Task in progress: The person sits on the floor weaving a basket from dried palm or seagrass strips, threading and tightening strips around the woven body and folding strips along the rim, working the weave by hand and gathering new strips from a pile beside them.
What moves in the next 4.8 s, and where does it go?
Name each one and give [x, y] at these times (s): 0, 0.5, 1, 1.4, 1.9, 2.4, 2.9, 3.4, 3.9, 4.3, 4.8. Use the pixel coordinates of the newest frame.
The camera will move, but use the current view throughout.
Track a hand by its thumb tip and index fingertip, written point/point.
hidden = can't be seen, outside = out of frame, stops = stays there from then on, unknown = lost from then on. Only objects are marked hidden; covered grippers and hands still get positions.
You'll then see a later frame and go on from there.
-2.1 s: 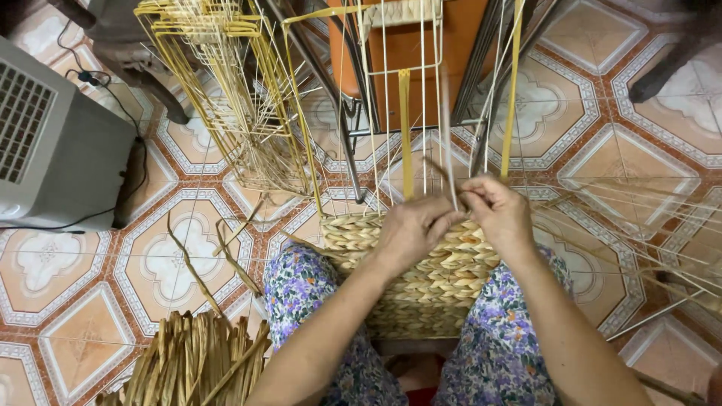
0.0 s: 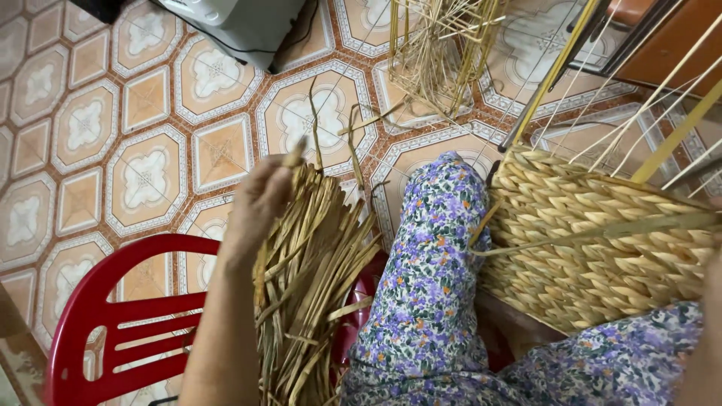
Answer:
partly woven basket on wire frame: hidden [610, 239] [613, 247] [608, 246] [605, 247] [599, 241] [608, 242] [621, 251] [603, 247] [599, 246] [613, 247]
wide golden dried strip: [276, 197] [382, 192] [525, 185] [521, 176] [507, 175] [477, 174] [522, 175] [533, 185] [492, 187] [486, 193] [592, 102]
thin olive-brown dried strip: hidden [606, 236] outside outside [718, 182] [669, 150] [627, 123] outside [510, 157] [501, 151] [541, 128]
left hand: [283, 173]/[300, 168] [104, 150]/[89, 115] outside outside [715, 213]/[705, 196] [665, 202]/[675, 181] [702, 226]/[701, 208] outside [634, 216]/[648, 192] [634, 207]/[679, 175] outside/[691, 171]

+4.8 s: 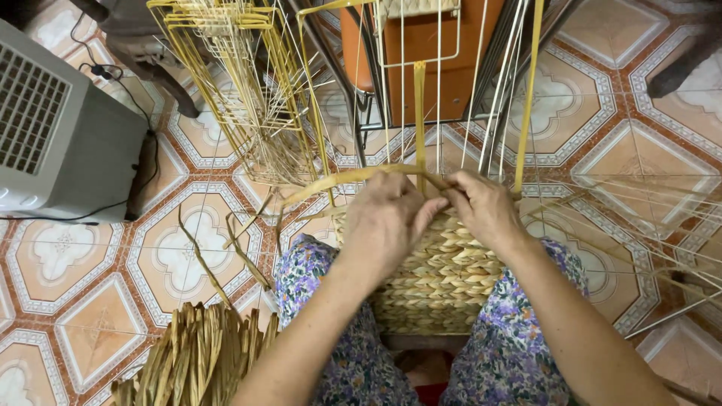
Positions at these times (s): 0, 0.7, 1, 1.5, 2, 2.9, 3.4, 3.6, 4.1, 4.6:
partly woven basket on wire frame: [431, 262] [435, 261] [432, 261] [426, 256] [419, 256] [420, 260] [421, 257] [418, 254] [400, 245] [410, 259]
wide golden dried strip: [361, 175] [313, 185] [409, 212] [351, 232] [414, 153] [422, 128] [404, 210] [383, 226] [359, 223] [391, 208]
thin olive-brown dried strip: [322, 213] [342, 186] [312, 237] [325, 215] [352, 153] [354, 201] [340, 203] [314, 208] [288, 221] [296, 230]
left hand: [442, 204]/[423, 199] [423, 190]/[411, 161] [393, 217]/[376, 216] [434, 213]/[416, 196] [424, 203]/[424, 190] [418, 174]/[417, 164] [376, 211]/[378, 204] [316, 207]/[308, 192] [409, 273]/[381, 266] [376, 213]/[385, 196]
right hand: [451, 192]/[451, 188] [445, 199]/[436, 188] [442, 192]/[447, 192] [445, 187]/[442, 179] [439, 184]/[440, 177] [434, 181]/[429, 182] [435, 185]/[436, 176] [442, 185]/[435, 171] [468, 152]/[458, 149] [417, 212]/[406, 192]

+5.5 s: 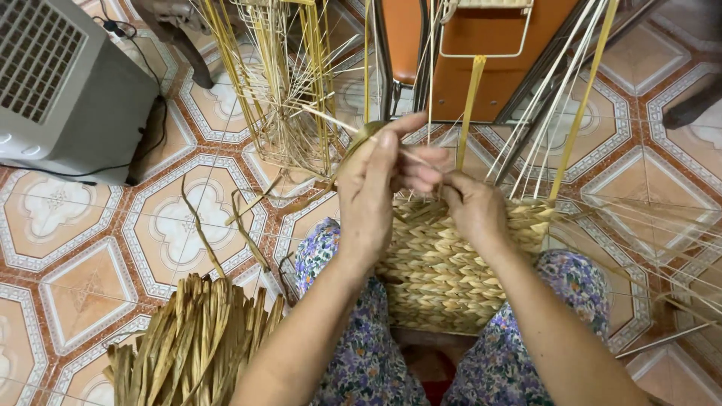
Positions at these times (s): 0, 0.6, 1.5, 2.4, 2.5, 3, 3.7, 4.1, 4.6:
wide golden dried strip: [359, 141] [227, 133] [419, 182] [407, 194] [403, 210] [419, 206] [377, 171] [378, 172] [278, 246]
thin olive-brown dried strip: [305, 203] hidden hidden [340, 177] [334, 185] [319, 209] [323, 198] [313, 192] hidden
left hand: [386, 134]/[418, 117] [415, 186]/[408, 162] [428, 195]/[408, 185] [413, 203]/[401, 166] [394, 203]/[385, 190] [404, 216]/[398, 201] [406, 191]/[399, 191] [401, 170]/[400, 165] [406, 191]/[376, 132]
right hand: [444, 188]/[440, 186] [435, 195]/[434, 183] [431, 195]/[430, 192] [429, 199]/[420, 189] [425, 195]/[424, 188] [453, 177]/[448, 175] [426, 195]/[425, 195] [430, 190]/[427, 185] [418, 196]/[411, 187]

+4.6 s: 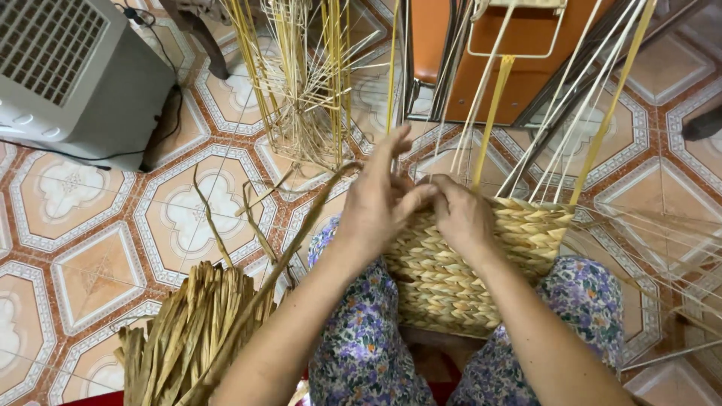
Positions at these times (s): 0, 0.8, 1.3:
wide golden dried strip: [299, 237] [288, 264] [283, 261]
left hand: [430, 188]/[403, 127] [396, 202]/[392, 189] [417, 185]/[411, 181]
right hand: [437, 195]/[429, 185] [412, 205]/[414, 196] [427, 190]/[427, 186]

